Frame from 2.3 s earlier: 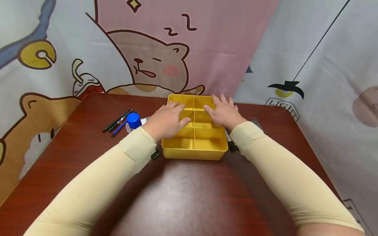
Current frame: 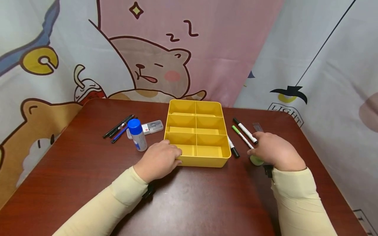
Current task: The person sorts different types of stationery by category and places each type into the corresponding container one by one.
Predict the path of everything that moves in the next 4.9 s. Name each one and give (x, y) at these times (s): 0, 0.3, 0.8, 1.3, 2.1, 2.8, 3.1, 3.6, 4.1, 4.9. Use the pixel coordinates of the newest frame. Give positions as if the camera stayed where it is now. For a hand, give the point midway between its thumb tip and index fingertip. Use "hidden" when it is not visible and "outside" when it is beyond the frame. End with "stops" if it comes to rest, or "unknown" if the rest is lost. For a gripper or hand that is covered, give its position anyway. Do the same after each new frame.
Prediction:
small pale green stationery piece: (256, 160) (256, 160) (257, 160) (256, 159) (253, 152) (243, 130) (235, 122) (217, 110) (210, 108) (207, 111)
right hand: (253, 146) (258, 149) (259, 157) (258, 158) (257, 151) (246, 129) (235, 121) (218, 109) (212, 107) (208, 110)

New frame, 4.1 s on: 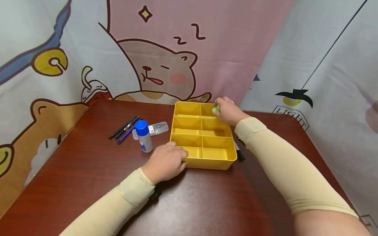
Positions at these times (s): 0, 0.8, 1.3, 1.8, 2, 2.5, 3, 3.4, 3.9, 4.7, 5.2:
small pale green stationery piece: (216, 110) (212, 113) (211, 114) (209, 114) (209, 114) (208, 115) hidden hidden hidden (210, 116) (213, 114)
right hand: (218, 109) (214, 112) (212, 114) (209, 114) (208, 114) (208, 114) (208, 115) (207, 116) (208, 116) (209, 111) (217, 108)

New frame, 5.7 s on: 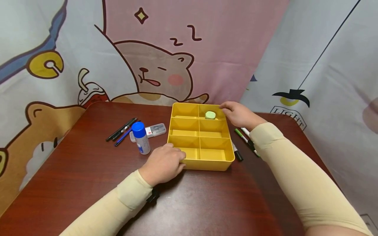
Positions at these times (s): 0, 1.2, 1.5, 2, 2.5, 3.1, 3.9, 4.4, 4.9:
right hand: (223, 108) (239, 115) (246, 116) (260, 122) (267, 128) (259, 131) (259, 133) (257, 136) (257, 137)

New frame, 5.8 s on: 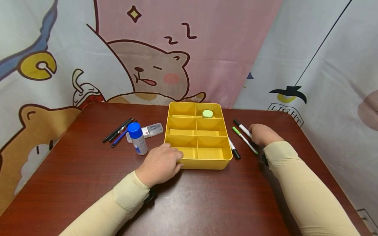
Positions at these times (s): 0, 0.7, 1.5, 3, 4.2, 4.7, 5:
white marker with black cap: (246, 131) (246, 127) (240, 115) (225, 119) (218, 127) (215, 128) (214, 128)
right hand: (254, 136) (255, 131) (248, 123) (235, 125) (230, 133) (228, 130) (227, 130)

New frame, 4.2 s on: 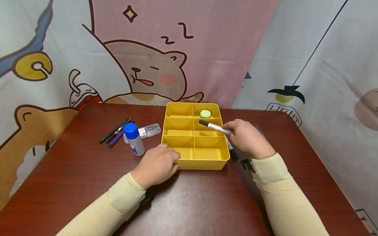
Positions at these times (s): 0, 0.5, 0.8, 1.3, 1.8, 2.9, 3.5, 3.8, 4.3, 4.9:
white marker with black cap: (216, 127) (213, 128) (211, 129) (210, 130) stops
right hand: (228, 133) (226, 131) (225, 131) (222, 132) (221, 132) (220, 133) stops

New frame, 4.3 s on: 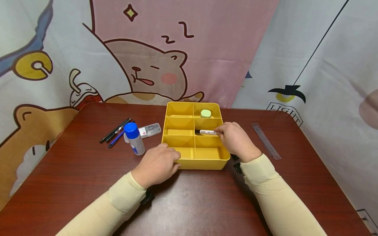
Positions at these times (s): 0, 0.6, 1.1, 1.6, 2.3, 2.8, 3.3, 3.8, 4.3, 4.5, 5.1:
right hand: (218, 132) (218, 132) (218, 131) (219, 129) (235, 131) (233, 142) (234, 150) (234, 149) (231, 145) stops

